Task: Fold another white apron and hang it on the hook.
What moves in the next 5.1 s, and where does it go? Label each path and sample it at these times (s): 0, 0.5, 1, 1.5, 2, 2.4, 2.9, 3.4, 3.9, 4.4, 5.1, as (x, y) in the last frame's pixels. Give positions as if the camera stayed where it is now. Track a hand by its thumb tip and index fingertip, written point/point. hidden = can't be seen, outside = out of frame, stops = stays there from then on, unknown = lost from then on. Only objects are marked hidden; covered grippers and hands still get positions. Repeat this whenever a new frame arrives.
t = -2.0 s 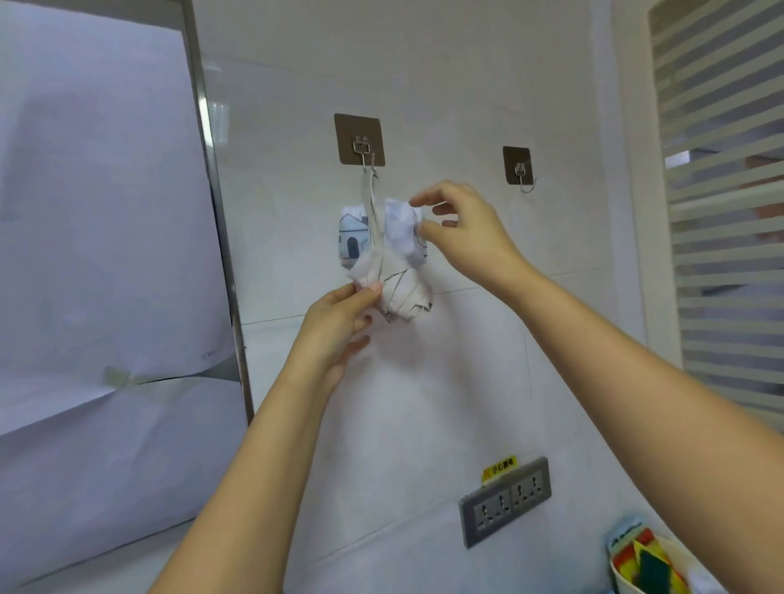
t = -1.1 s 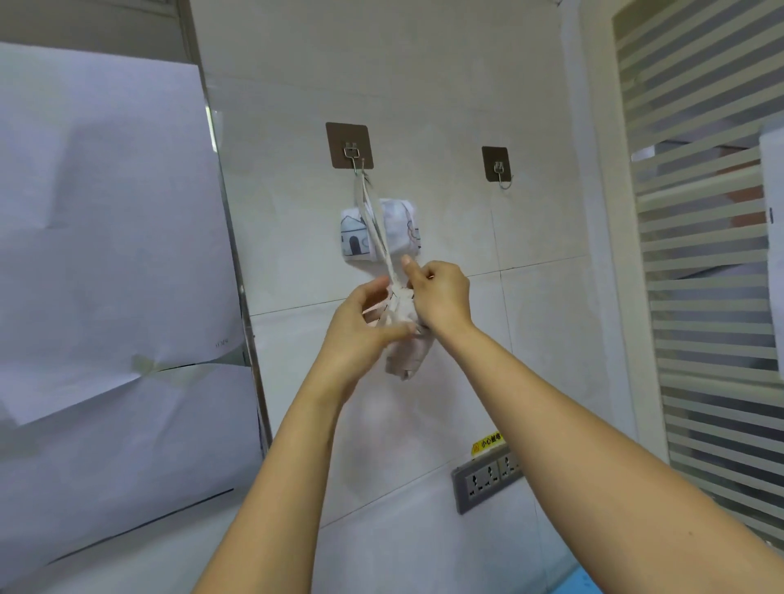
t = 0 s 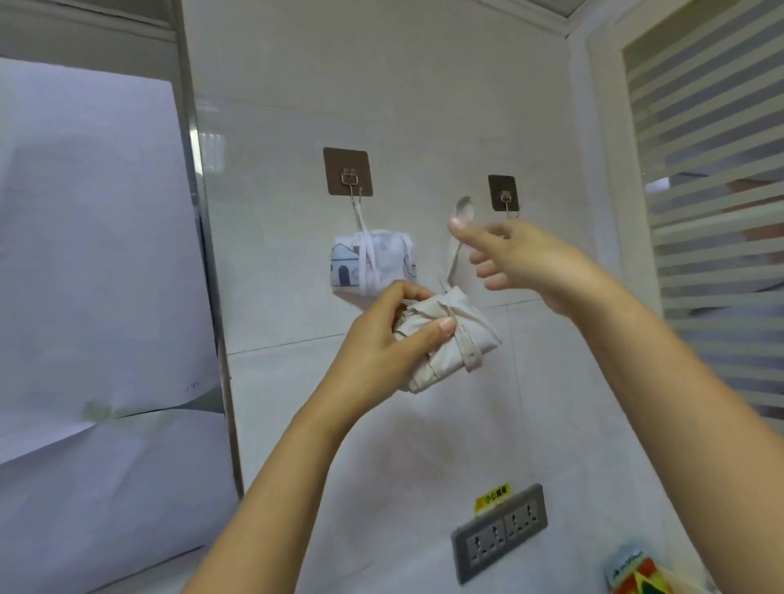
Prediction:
folded plain white apron: (446, 338) (645, 454) (688, 498) (642, 503) outside outside outside outside outside outside outside
left hand: (450, 316)/(441, 300) (680, 489)/(641, 426) (663, 496)/(677, 493) (610, 491)/(620, 487) outside/(731, 582) outside outside outside outside outside outside
right hand: (444, 218)/(469, 237) (640, 446)/(640, 411) outside outside outside/(739, 546) outside (723, 522)/(737, 561) outside outside outside outside

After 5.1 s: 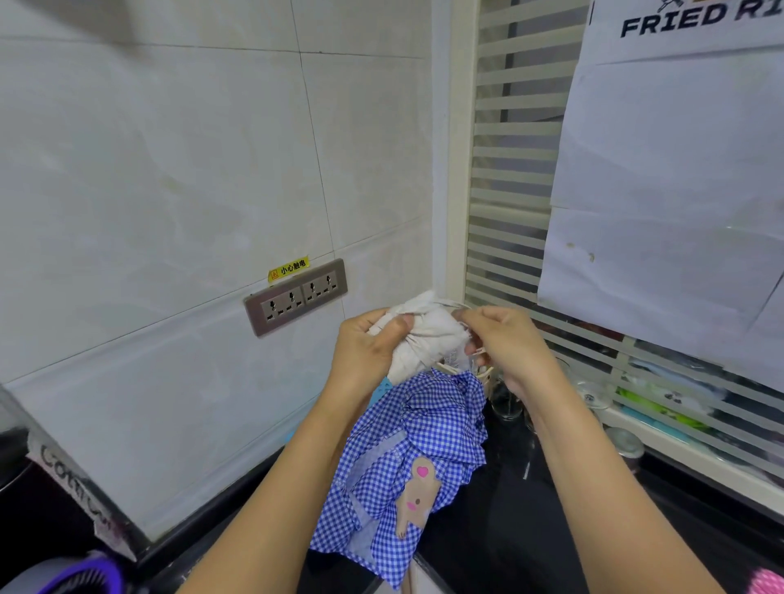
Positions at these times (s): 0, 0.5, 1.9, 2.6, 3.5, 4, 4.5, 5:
folded plain white apron: (424, 336) (410, 320) (336, 364) (138, 136) outside outside outside outside
left hand: (406, 318)/(418, 322) (390, 303)/(408, 307) (335, 396)/(340, 360) (163, 114)/(116, 96) outside outside outside outside
right hand: (456, 314)/(451, 331) (439, 321)/(427, 314) (346, 312)/(342, 308) (86, 43)/(110, 43) outside outside outside outside

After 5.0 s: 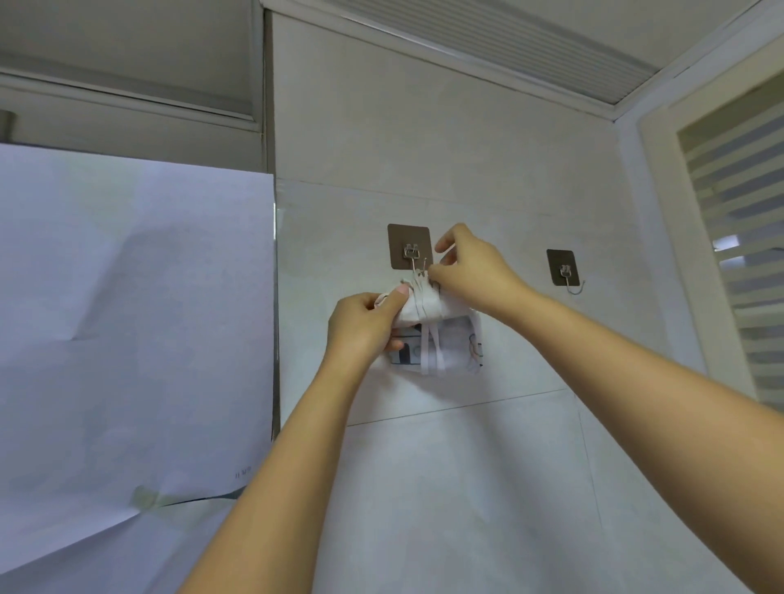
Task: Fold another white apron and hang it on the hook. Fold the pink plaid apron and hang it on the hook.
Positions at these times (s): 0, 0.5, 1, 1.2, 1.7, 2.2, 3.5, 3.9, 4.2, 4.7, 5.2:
left hand: (402, 287)/(401, 310) (591, 518)/(570, 522) outside unknown
right hand: (430, 267)/(436, 250) (566, 410)/(567, 413) unknown

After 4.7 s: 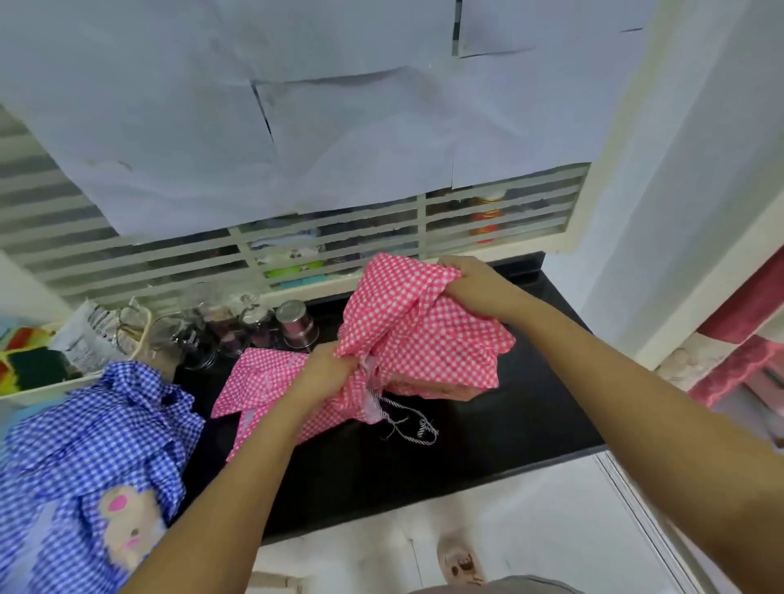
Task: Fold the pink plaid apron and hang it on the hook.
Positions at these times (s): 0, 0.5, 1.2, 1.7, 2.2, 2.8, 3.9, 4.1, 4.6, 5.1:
pink plaid apron: (386, 349) (459, 423) (460, 381) (455, 374) (413, 338) (363, 353) outside (160, 333) (364, 366) (401, 346)
left hand: (353, 363)/(360, 365) (334, 274)/(338, 287) (365, 275)/(372, 280) (357, 253)/(370, 256) (342, 207)/(372, 217) (401, 320)/(384, 281) outside (245, 337)/(224, 280) (363, 430)/(357, 430) (468, 367)/(454, 331)
right hand: (424, 276)/(421, 295) (503, 287)/(499, 304) (483, 335)/(484, 279) (432, 309)/(439, 320) (379, 198)/(393, 190) (253, 73)/(249, 73) outside (415, 80)/(410, 83) (558, 295)/(553, 301) (541, 369)/(537, 364)

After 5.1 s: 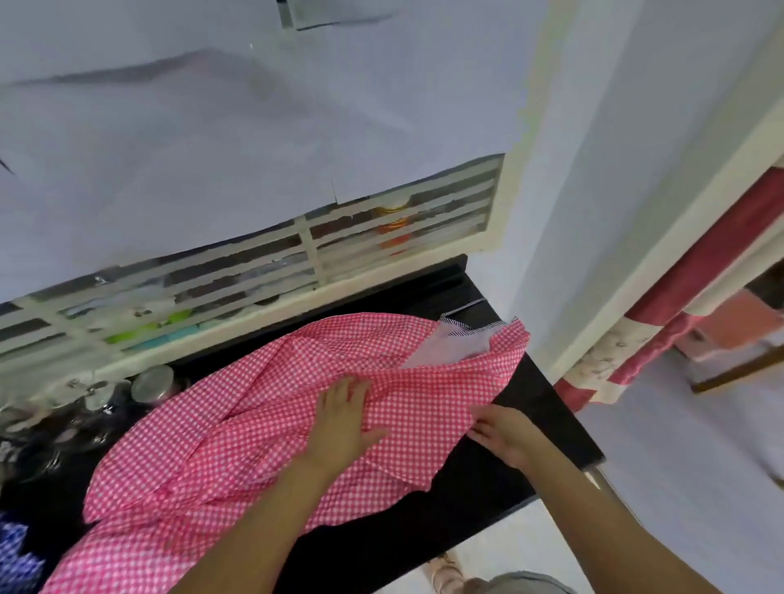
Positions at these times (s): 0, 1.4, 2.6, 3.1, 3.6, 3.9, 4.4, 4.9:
pink plaid apron: (288, 435) (303, 468) (307, 471) (310, 471) (297, 475) (297, 482) (304, 479) (316, 450)
left hand: (386, 426)/(367, 379) (379, 438)/(379, 419) (316, 506)/(313, 494) (309, 487)/(308, 483) (276, 522)/(279, 478) (347, 439)/(324, 405) (372, 475)/(350, 471) (389, 452)/(358, 397)
right hand: (468, 415)/(464, 407) (513, 431)/(512, 393) (495, 379)/(488, 334) (546, 412)/(550, 400) (424, 360)/(410, 352) (414, 347)/(415, 347) (431, 354)/(438, 322) (444, 250)/(452, 254)

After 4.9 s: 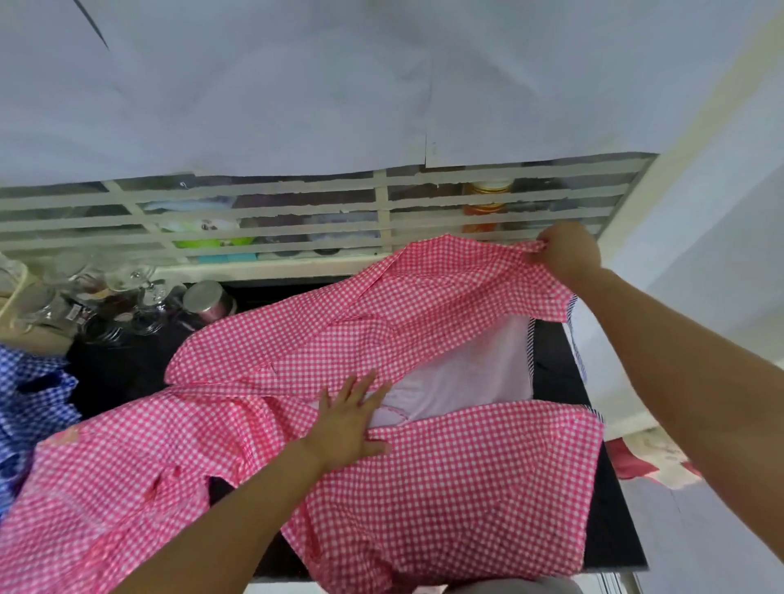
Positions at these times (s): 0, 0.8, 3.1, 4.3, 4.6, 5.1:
pink plaid apron: (325, 416) (321, 427) (344, 410) (330, 392) (299, 429) (313, 437)
left hand: (395, 450)/(384, 379) (384, 440)/(371, 432) outside outside outside outside/(120, 589)
right hand: (532, 253)/(541, 261) (518, 388)/(541, 381) (372, 497)/(384, 407) (328, 450)/(364, 389) (314, 467)/(344, 411) (378, 516)/(335, 414)

